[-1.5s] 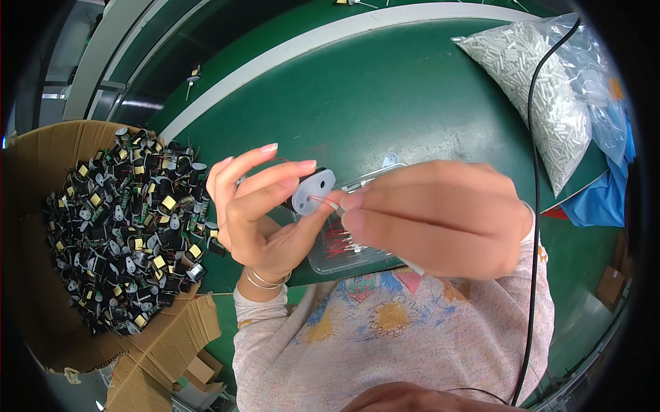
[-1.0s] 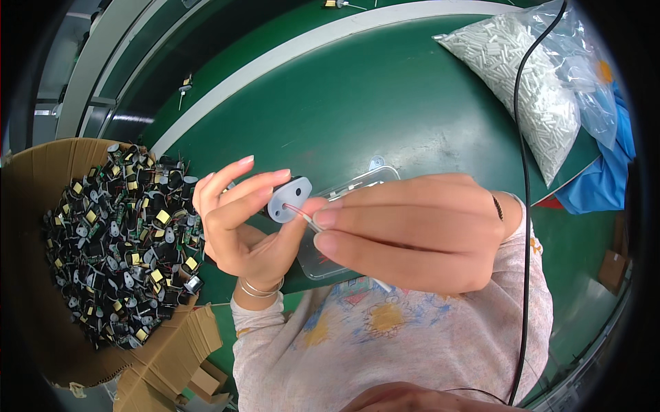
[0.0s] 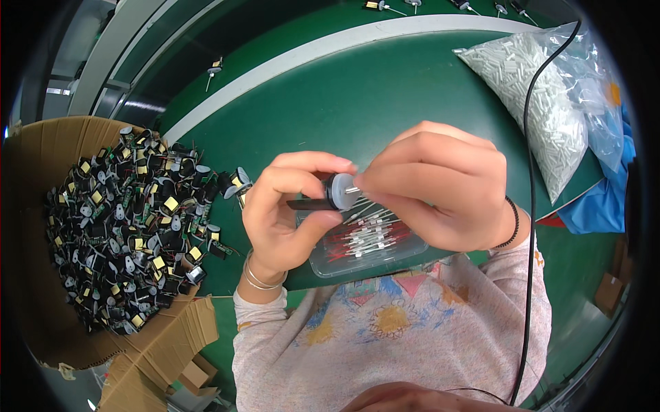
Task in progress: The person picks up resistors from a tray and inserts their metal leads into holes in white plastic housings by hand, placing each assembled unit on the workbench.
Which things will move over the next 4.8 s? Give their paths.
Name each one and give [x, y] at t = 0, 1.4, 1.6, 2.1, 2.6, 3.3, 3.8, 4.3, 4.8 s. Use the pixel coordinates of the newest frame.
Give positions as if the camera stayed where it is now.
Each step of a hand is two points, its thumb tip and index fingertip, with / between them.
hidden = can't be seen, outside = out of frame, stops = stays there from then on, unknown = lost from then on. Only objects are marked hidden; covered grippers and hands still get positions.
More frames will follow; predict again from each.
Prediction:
black component with white oval housing: [334, 193] [223, 143] [183, 177] [158, 229] [313, 17] stops
white sleeved resistor with red leads: [354, 191] [286, 96] [261, 118] [278, 159] [298, 81] [315, 28] stops
black component with white oval housing: hidden hidden hidden hidden hidden hidden [251, 147] [289, 186] [340, 226]
white sleeved resistor with red leads: hidden hidden hidden hidden hidden hidden [361, 221] [362, 180] [377, 168]
left hand: [357, 219]/[314, 194] [302, 142]/[272, 104] [284, 160]/[256, 120] [297, 195]/[271, 154] [241, 168]/[221, 149] [248, 167]/[251, 158] [274, 162]/[252, 122] [306, 221]/[301, 161] [349, 271]/[352, 213]
right hand: [381, 186]/[375, 180] [294, 106]/[294, 103] [285, 121]/[283, 115] [312, 166]/[304, 151] [339, 13]/[333, 12] [378, 236]/[366, 233] [370, 232]/[369, 219] [360, 177]/[352, 171] [375, 178]/[358, 163]

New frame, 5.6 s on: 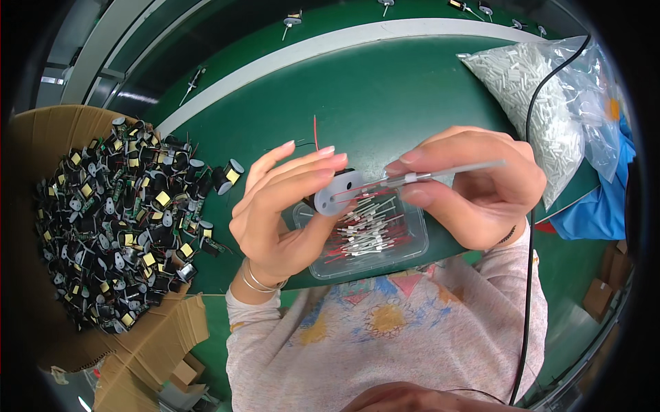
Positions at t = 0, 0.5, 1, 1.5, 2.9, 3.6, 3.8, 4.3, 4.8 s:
black component with white oval housing: [335, 192] [329, 188] [325, 189] [319, 192] [331, 196] [335, 205] [337, 211] [322, 22] hidden
white sleeved resistor with red leads: [423, 176] [432, 179] [444, 210] [448, 208] [456, 228] hidden hidden hidden hidden
left hand: [350, 192]/[327, 171] [346, 189]/[320, 169] [339, 189]/[315, 170] [340, 194]/[309, 175] [334, 194]/[324, 172] [337, 213]/[321, 207] [341, 218]/[322, 211] [271, 151]/[265, 130] [263, 178]/[261, 168]
right hand: [417, 188]/[412, 158] [410, 192]/[410, 160] [385, 213]/[391, 193] [384, 211]/[389, 188] [376, 219]/[377, 204] [392, 202]/[377, 191] [387, 202]/[369, 203] [342, 20]/[339, 18] [342, 195]/[343, 187]

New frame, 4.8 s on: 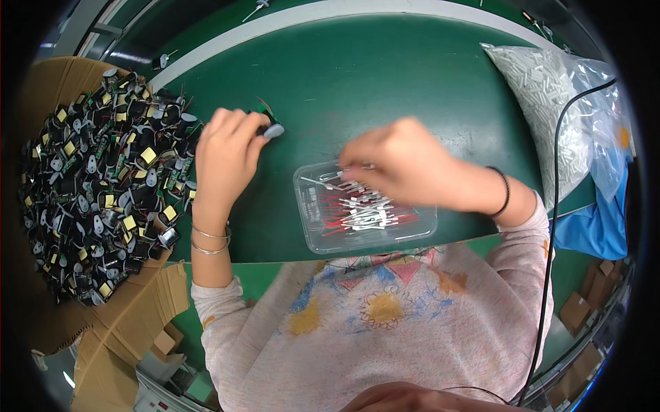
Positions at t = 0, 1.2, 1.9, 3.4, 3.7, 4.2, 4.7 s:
black component with white oval housing: [268, 126] [392, 146] [418, 149] [417, 152] [394, 168] [294, 59] hidden
white sleeved resistor with red leads: hidden [474, 187] [470, 213] [408, 162] hidden hidden hidden
left hand: [262, 137]/[262, 125] [356, 165]/[335, 134] [365, 171]/[328, 151] [357, 195]/[314, 164] [356, 186]/[322, 169] [283, 83]/[256, 59] [244, 134]/[227, 108]
right hand: [352, 163]/[354, 155] [442, 181]/[480, 163] [415, 206]/[453, 183] [406, 169]/[398, 163] [403, 177]/[387, 158] [341, 35]/[335, 25] outside

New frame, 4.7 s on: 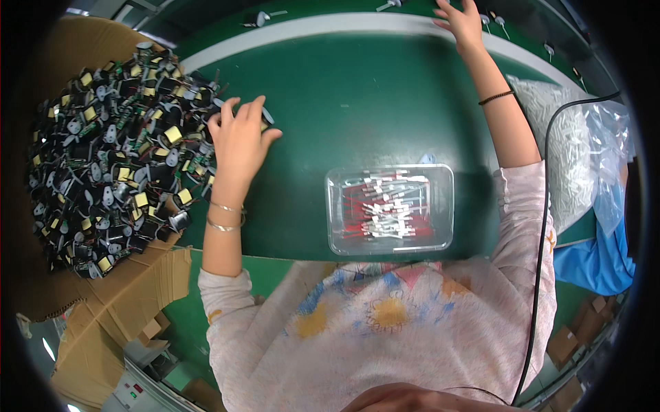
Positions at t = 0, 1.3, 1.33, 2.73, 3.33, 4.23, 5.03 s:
black component with white oval housing: [260, 118] [354, 142] [363, 156] [395, 205] [403, 178] [395, 164] [394, 169]
white sleeved resistor with red leads: hidden [449, 145] [449, 144] [479, 156] [493, 188] [471, 196] [465, 167]
left hand: [271, 130]/[259, 102] [373, 184]/[368, 114] [378, 194]/[376, 126] [389, 243]/[414, 196] [410, 189]/[407, 154] [402, 172]/[394, 142] [391, 185]/[378, 164]
right hand: outside [443, 161]/[444, 150] [447, 155]/[450, 143] [441, 172]/[443, 159] [482, 196]/[505, 176] [443, 210]/[465, 195] [445, 186]/[440, 168]

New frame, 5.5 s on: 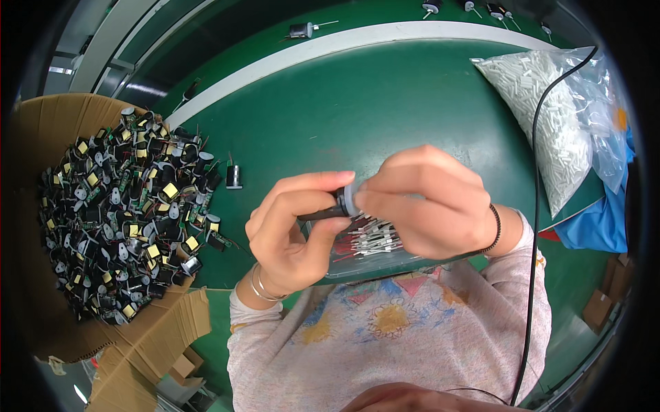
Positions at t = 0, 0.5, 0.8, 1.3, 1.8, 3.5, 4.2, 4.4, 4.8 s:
black component with white oval housing: [341, 202] [365, 5] [389, 3] hidden hidden [383, 6] stops
black component with white oval housing: [234, 176] [234, 176] [234, 176] [271, 167] [267, 169] [347, 183] [348, 179] [349, 179] [353, 185]
white sleeved resistor with red leads: hidden hidden hidden hidden [371, 216] [437, 181] [401, 214] [388, 212] hidden
left hand: [344, 213]/[331, 205] [228, 162]/[210, 144] [249, 185]/[222, 183] [265, 168]/[259, 169] [272, 174]/[265, 157] [364, 190]/[322, 161] [358, 183]/[324, 165] [358, 185]/[323, 169] [364, 196]/[328, 170]
right hand: [392, 203]/[365, 198] [383, 5]/[380, 3] outside [390, 231]/[382, 223] [373, 228]/[371, 212] [433, 188]/[448, 164] [414, 213]/[424, 195] [405, 215]/[419, 202] [392, 194]/[393, 186]

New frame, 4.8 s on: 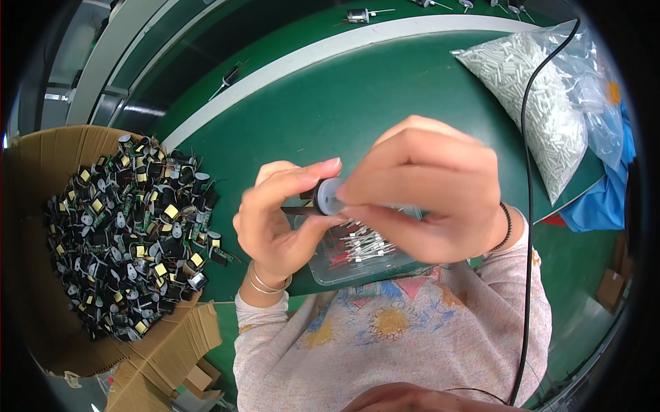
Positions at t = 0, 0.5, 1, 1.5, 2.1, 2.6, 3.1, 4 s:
black component with white oval housing: [323, 197] [318, 197] [174, 153] [285, 29] [158, 71] stops
left hand: [342, 204]/[302, 184] [328, 203]/[309, 195] [259, 128]/[234, 111] [172, 178]/[164, 184] [203, 248]/[173, 263] [218, 251]/[195, 259] [216, 255]/[195, 266] [206, 262]/[186, 279]
right hand: [364, 201]/[359, 194] [376, 187]/[349, 182] [299, 73]/[292, 69] [326, 8]/outside [148, 132]/[151, 112] [159, 141]/[166, 143] [175, 120]/[176, 116] [152, 145]/[149, 146]

